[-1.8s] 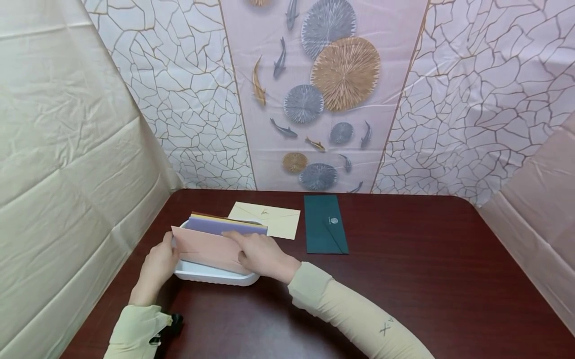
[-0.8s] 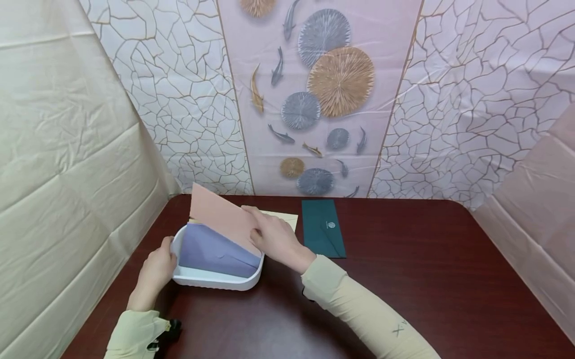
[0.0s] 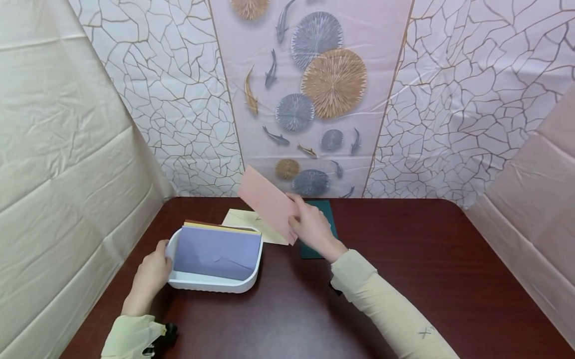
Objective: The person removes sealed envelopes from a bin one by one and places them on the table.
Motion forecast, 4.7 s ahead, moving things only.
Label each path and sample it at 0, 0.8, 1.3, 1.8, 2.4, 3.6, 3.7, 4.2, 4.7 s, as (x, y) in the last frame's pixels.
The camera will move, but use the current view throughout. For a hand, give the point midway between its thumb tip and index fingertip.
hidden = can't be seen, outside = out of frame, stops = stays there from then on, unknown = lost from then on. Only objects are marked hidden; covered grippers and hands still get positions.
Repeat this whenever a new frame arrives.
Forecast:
pink envelope: (270, 204) (339, 211) (362, 218) (367, 222) (369, 225) (366, 229) stops
right hand: (295, 205) (362, 212) (383, 220) (389, 224) (393, 228) (394, 236) stops

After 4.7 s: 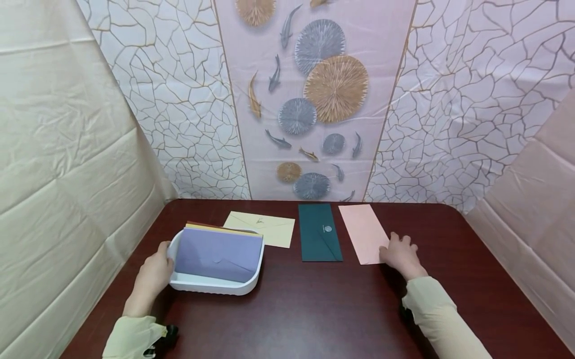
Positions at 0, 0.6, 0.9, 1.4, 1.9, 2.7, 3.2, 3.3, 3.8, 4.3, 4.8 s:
right hand: (393, 239) (385, 228) (358, 219) (304, 209) (276, 223) (259, 238) stops

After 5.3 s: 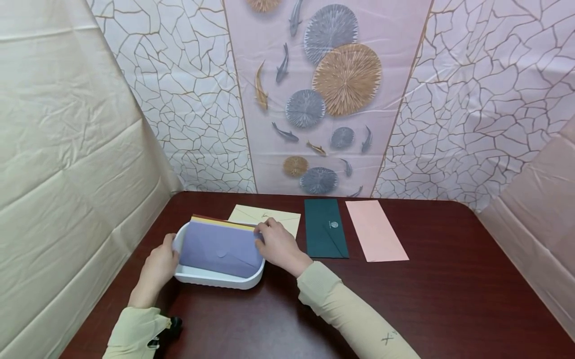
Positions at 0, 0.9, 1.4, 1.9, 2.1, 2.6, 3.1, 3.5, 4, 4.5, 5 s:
right hand: (261, 236) (255, 235) (253, 237) (252, 236) (251, 236) (249, 236) (249, 237) (248, 236) (244, 234) (240, 238) (241, 248)

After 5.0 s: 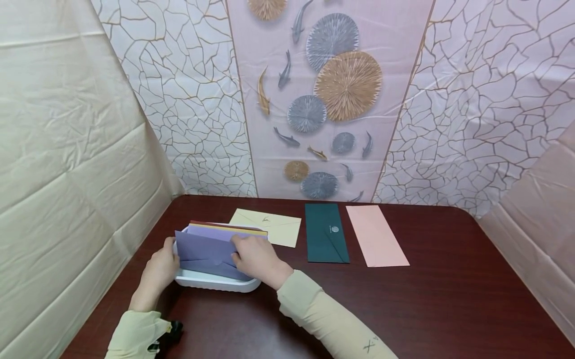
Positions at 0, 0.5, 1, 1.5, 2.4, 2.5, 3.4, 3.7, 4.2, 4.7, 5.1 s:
dark purple envelope: (217, 256) (218, 256) (218, 252) (221, 235) (278, 205) (290, 204) (405, 209) (429, 218) (431, 227) (429, 233) (427, 232)
right hand: (242, 251) (239, 246) (241, 243) (246, 229) (300, 205) (312, 204) (427, 212) (451, 221) (454, 227) stops

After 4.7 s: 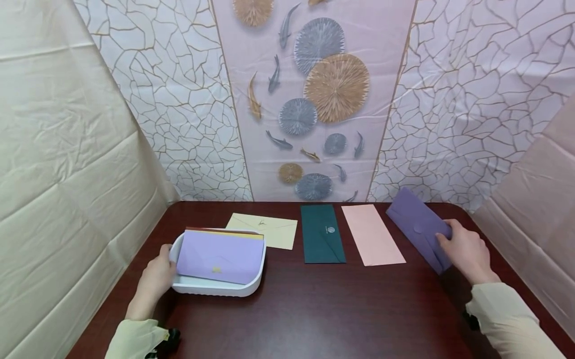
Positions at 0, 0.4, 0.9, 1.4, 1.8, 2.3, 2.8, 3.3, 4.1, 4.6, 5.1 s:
right hand: (445, 227) (445, 225) (456, 236) (456, 238) (458, 239) (458, 240) (457, 241) (457, 243) (457, 237) (407, 218) (342, 210)

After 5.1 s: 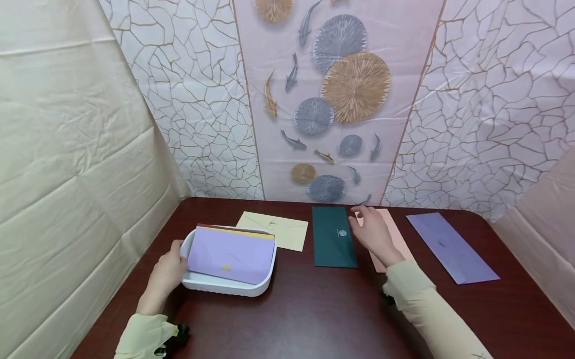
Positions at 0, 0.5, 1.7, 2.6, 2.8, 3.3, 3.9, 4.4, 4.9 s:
lavender envelope with gold butterfly: (230, 255) (230, 255) (230, 255) (230, 255) (229, 255) (228, 256) (226, 256) (226, 258) (230, 237)
right hand: (356, 214) (303, 219) (264, 242) (262, 241) (262, 241) (260, 240) (252, 241) (250, 241) (257, 224)

